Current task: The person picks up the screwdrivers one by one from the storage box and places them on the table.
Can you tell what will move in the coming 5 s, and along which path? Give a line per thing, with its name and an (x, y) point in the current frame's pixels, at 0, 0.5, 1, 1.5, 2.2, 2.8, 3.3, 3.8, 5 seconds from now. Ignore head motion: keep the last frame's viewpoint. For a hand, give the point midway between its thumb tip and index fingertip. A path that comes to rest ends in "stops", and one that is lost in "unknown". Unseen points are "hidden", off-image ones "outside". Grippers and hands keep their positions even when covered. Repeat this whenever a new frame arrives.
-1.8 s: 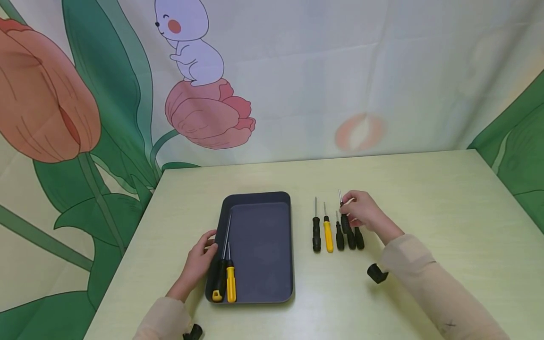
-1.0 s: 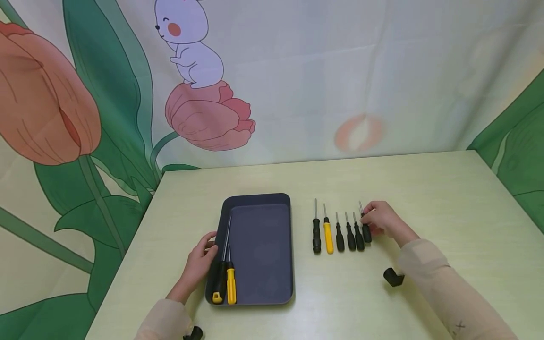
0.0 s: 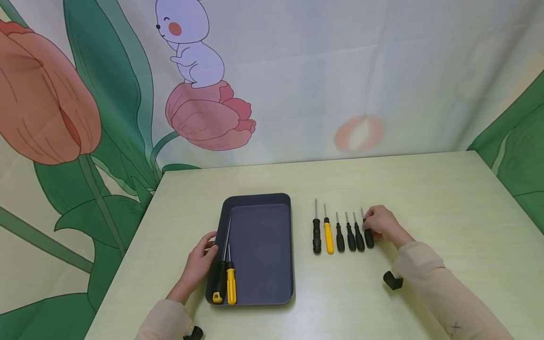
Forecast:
right hand: (348, 218) (348, 219) (348, 220) (348, 219) (348, 211) (326, 206) (300, 213) (277, 226) (241, 252)

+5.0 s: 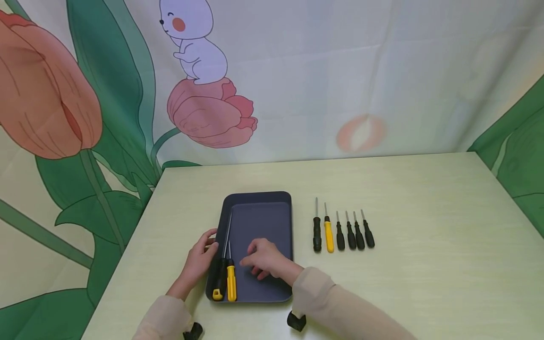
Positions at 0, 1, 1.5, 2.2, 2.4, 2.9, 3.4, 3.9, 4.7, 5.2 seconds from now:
right hand: (241, 250) (228, 258) (229, 259) (230, 259) (230, 259) (229, 259) (229, 259) (227, 261) (231, 261) (235, 259)

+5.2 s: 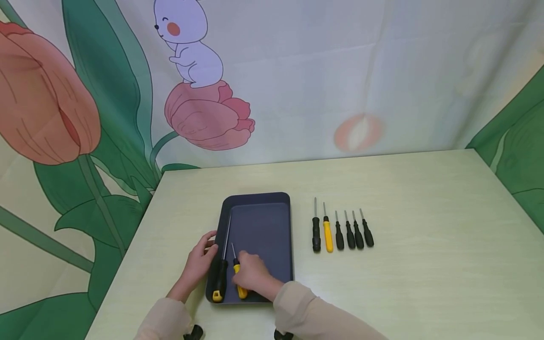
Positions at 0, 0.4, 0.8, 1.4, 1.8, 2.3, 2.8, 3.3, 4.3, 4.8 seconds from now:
yellow-handled screwdriver: (238, 272) (241, 264) (244, 248) (265, 221) (287, 207) (313, 205) (338, 202) (356, 206) (375, 220) (376, 222)
right hand: (234, 260) (238, 253) (241, 239) (259, 215) (278, 203) (302, 200) (324, 197) (341, 201) (357, 213) (357, 215)

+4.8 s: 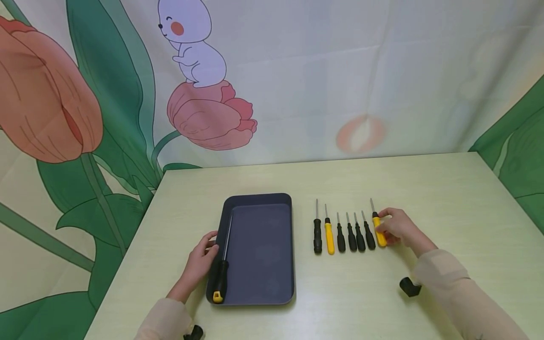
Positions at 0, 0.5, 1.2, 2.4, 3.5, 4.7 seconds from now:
right hand: (359, 217) (359, 219) (360, 221) (366, 218) (360, 203) (317, 215)

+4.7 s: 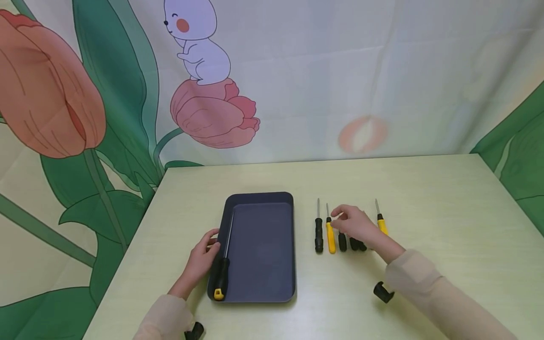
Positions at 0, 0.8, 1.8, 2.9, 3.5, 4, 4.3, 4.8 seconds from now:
right hand: (319, 214) (276, 229) (239, 248) (225, 252) (224, 255) stops

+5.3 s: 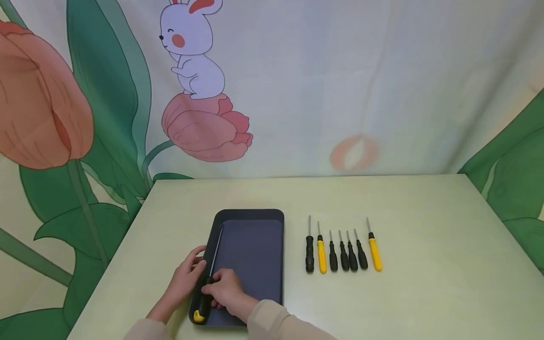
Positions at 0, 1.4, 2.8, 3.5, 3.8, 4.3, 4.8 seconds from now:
long black screwdriver with yellow cap: (209, 282) (212, 282) (248, 253) (279, 237) (295, 233) (318, 233) (343, 230)
right hand: (208, 273) (212, 272) (243, 245) (270, 231) (285, 227) (305, 227) (328, 224)

